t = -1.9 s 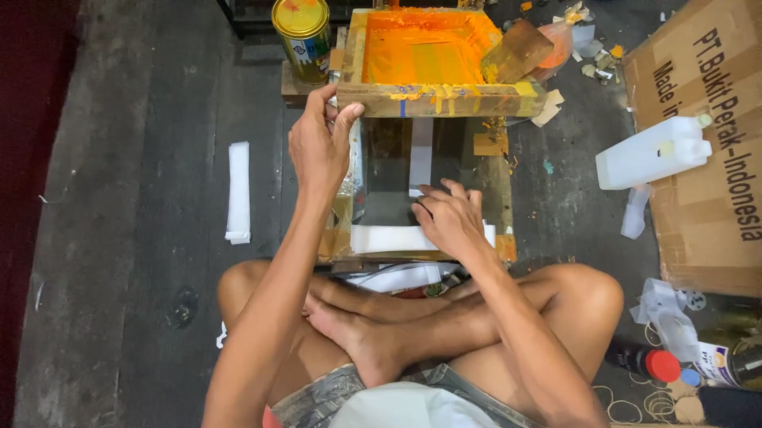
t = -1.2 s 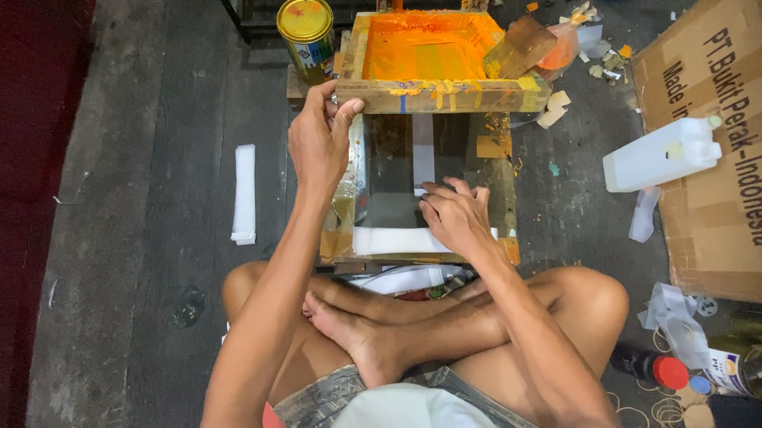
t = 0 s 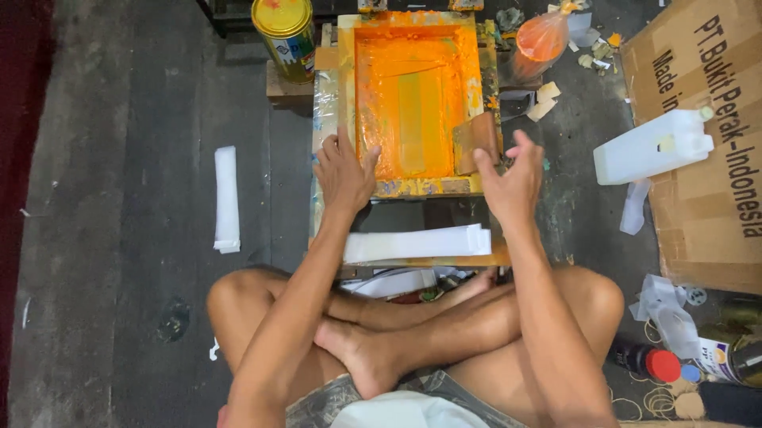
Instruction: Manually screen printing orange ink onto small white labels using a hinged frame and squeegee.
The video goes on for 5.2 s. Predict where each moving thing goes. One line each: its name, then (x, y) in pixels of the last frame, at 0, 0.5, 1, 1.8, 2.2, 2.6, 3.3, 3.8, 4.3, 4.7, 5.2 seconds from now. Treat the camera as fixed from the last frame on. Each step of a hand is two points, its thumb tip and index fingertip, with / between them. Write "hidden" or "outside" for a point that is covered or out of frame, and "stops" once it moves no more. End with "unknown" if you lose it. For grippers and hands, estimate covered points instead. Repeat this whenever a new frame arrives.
wooden squeegee: (476, 144) (416, 51) (415, 90) (418, 61) (420, 85) (423, 145) (418, 54) (423, 140) (416, 66) (416, 76) (421, 148)
left hand: (379, 145)/(343, 127) (386, 109)/(374, 75) (384, 121)/(394, 110) (390, 113)/(385, 89) (382, 124)/(388, 110) (381, 172)/(390, 151) (384, 97)/(389, 86) (381, 166)/(390, 155) (387, 111)/(383, 83) (385, 113)/(389, 101) (387, 172)/(384, 148)
right hand: (480, 154)/(518, 134) (425, 96)/(424, 75) (417, 122)/(414, 108) (424, 107)/(437, 62) (433, 115)/(424, 106) (432, 171)/(429, 155) (429, 99)/(427, 84) (432, 156)/(425, 146) (430, 104)/(433, 56) (431, 103)/(424, 99) (435, 167)/(431, 134)

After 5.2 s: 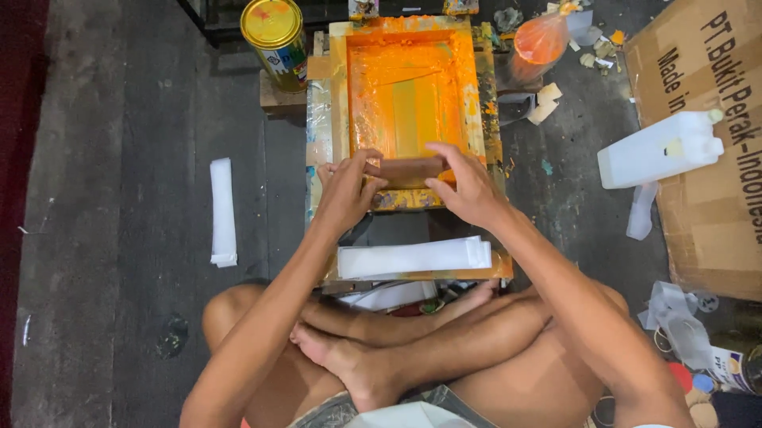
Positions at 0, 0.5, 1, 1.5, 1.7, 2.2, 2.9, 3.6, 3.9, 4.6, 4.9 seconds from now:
wooden squeegee: (411, 172) (405, 88) (407, 156) (409, 134) (411, 96) (407, 149) (408, 100) (413, 179) (413, 150) (410, 133) (412, 179)
left hand: (383, 183)/(379, 159) (379, 99)/(378, 82) (382, 164)/(384, 149) (384, 151)/(376, 110) (379, 113)/(378, 76) (380, 157)/(384, 145) (385, 115)/(381, 96) (382, 181)/(389, 167) (391, 163)/(382, 126) (382, 140)/(392, 125) (391, 182)/(387, 166)
right hand: (432, 178)/(427, 144) (428, 100)/(431, 55) (435, 155)/(422, 151) (430, 144)/(429, 105) (432, 109)/(434, 64) (432, 146)/(421, 143) (428, 110)/(430, 70) (435, 174)/(435, 168) (434, 161)/(433, 119) (432, 131)/(421, 125) (433, 173)/(422, 168)

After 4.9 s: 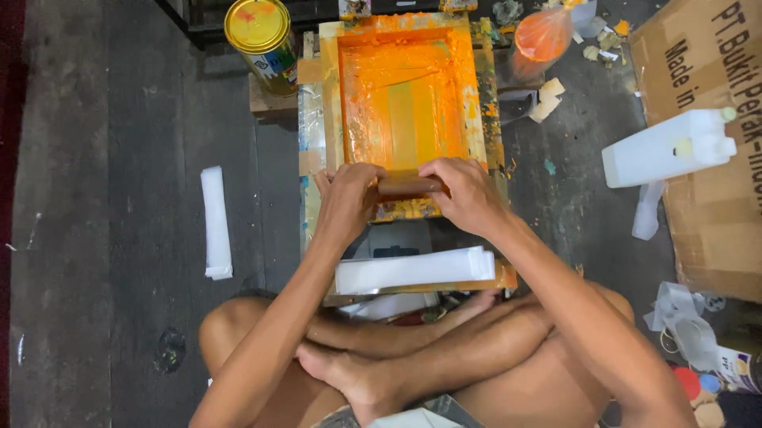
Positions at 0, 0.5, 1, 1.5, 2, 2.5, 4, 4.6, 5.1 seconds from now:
wooden squeegee: (408, 188) (399, 107) (399, 136) (406, 172) (392, 83) (405, 200) (404, 163) (399, 124) (408, 192)
left hand: (387, 190)/(382, 174) (375, 132)/(370, 98) (371, 145)/(378, 134) (381, 180)/(377, 149) (370, 104)/(369, 84) (376, 196)/(379, 185) (379, 169)/(379, 144) (374, 132)/(378, 116) (381, 188)/(379, 158)
right hand: (430, 181)/(418, 177) (421, 127)/(424, 82) (425, 140)/(413, 137) (424, 176)/(421, 142) (419, 103)/(420, 84) (429, 192)/(424, 184) (426, 167)/(420, 134) (425, 129)/(425, 117) (433, 188)/(425, 160)

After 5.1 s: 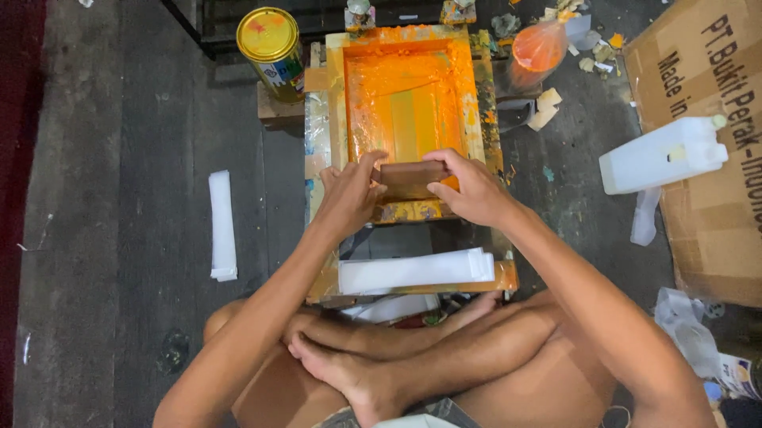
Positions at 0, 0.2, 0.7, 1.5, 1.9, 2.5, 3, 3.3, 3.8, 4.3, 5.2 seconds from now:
wooden screen printing frame with orange ink: (405, 122) (405, 122) (405, 122) (405, 122) (405, 122) (412, 115) (416, 99) (415, 111) (404, 124) (398, 121) (398, 121)
wooden squeegee: (412, 180) (409, 143) (404, 128) (476, 149) (476, 157) (468, 155) stops
white label strip: hidden hidden hidden hidden hidden (424, 253) (424, 253) (483, 281) (365, 231) (188, 215) (221, 217)
left hand: (384, 187)/(383, 157) (379, 149)/(381, 121) (375, 131)/(381, 120) (402, 210)/(366, 164) (403, 210)/(362, 158) (368, 216)/(333, 161) (361, 174)/(299, 114) (372, 203)/(322, 139) (345, 215)/(310, 181) (196, 238)/(206, 243) (220, 236)/(219, 233)
right hand: (434, 186)/(426, 159) (426, 151)/(421, 120) (427, 134)/(421, 122) (470, 164)/(486, 166) (474, 168)/(495, 152) (435, 242)/(435, 240) (430, 231)/(429, 227) (525, 237)/(519, 242) (422, 213)/(422, 222) (229, 234)/(224, 208) (236, 233)/(246, 222)

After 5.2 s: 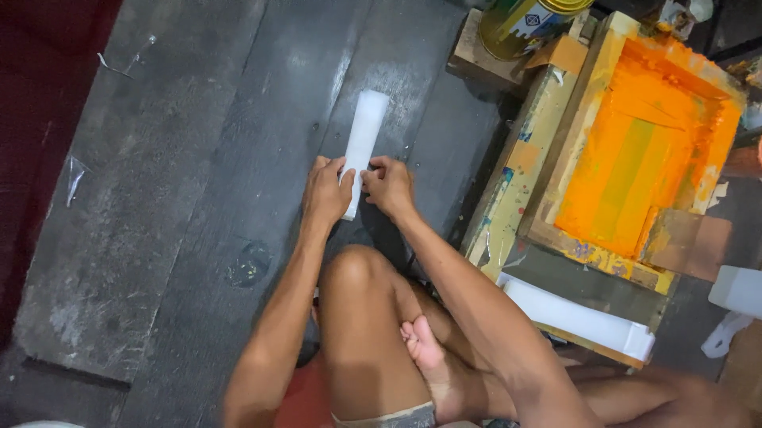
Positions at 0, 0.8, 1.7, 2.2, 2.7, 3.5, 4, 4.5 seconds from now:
white label strip: hidden (570, 316) (586, 325) (598, 336) (617, 344) (620, 316) (612, 369) (612, 331)
left hand: (349, 171)/(342, 163) (537, 275)/(534, 267) (561, 317)/(568, 321) (560, 320)/(563, 317) (590, 343)/(593, 347) (551, 312)/(560, 269) (649, 388)/(640, 382) (545, 313)/(544, 305)
right hand: (365, 175)/(373, 165) (579, 279)/(584, 263) (595, 336)/(610, 314) (651, 352)/(660, 325) (661, 352)/(674, 334) (705, 360)/(700, 348) (661, 372)/(656, 365) (705, 359)/(705, 349)

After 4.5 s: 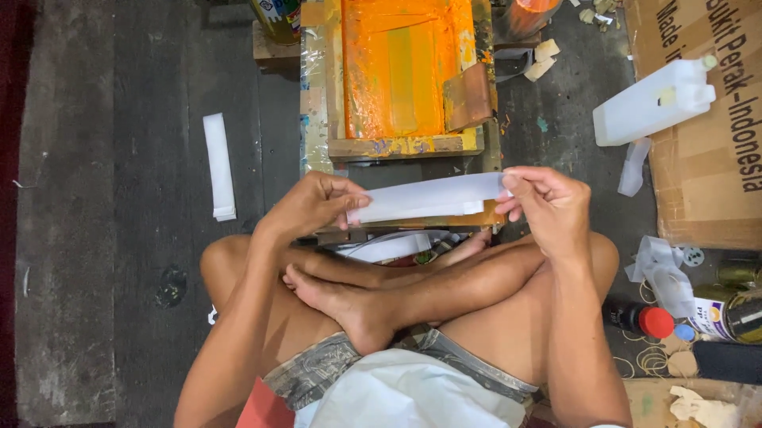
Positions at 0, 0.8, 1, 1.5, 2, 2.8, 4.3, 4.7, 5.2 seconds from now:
wooden screen printing frame with orange ink: (402, 63) (402, 63) (404, 53) outside outside outside outside (406, 40) (406, 56)
white label strip: (429, 194) (413, 184) (424, 174) (399, 121) (400, 115) (403, 109) (400, 111) (404, 143) hidden
left hand: (363, 204)/(369, 201) (342, 158)/(329, 139) (339, 147)/(327, 132) (317, 68)/(304, 34) (316, 58)/(300, 28) (311, 57)/(296, 26) (309, 60)/(293, 29) (328, 128)/(317, 106) (339, 160)/(332, 139)
right hand: (510, 178)/(508, 171) (470, 204)/(458, 201) (460, 194)/(445, 194) (397, 179)/(399, 159) (400, 170)/(400, 162) (410, 157)/(411, 157) (406, 161)/(405, 160) (408, 179)/(405, 181) (405, 185)/(405, 178)

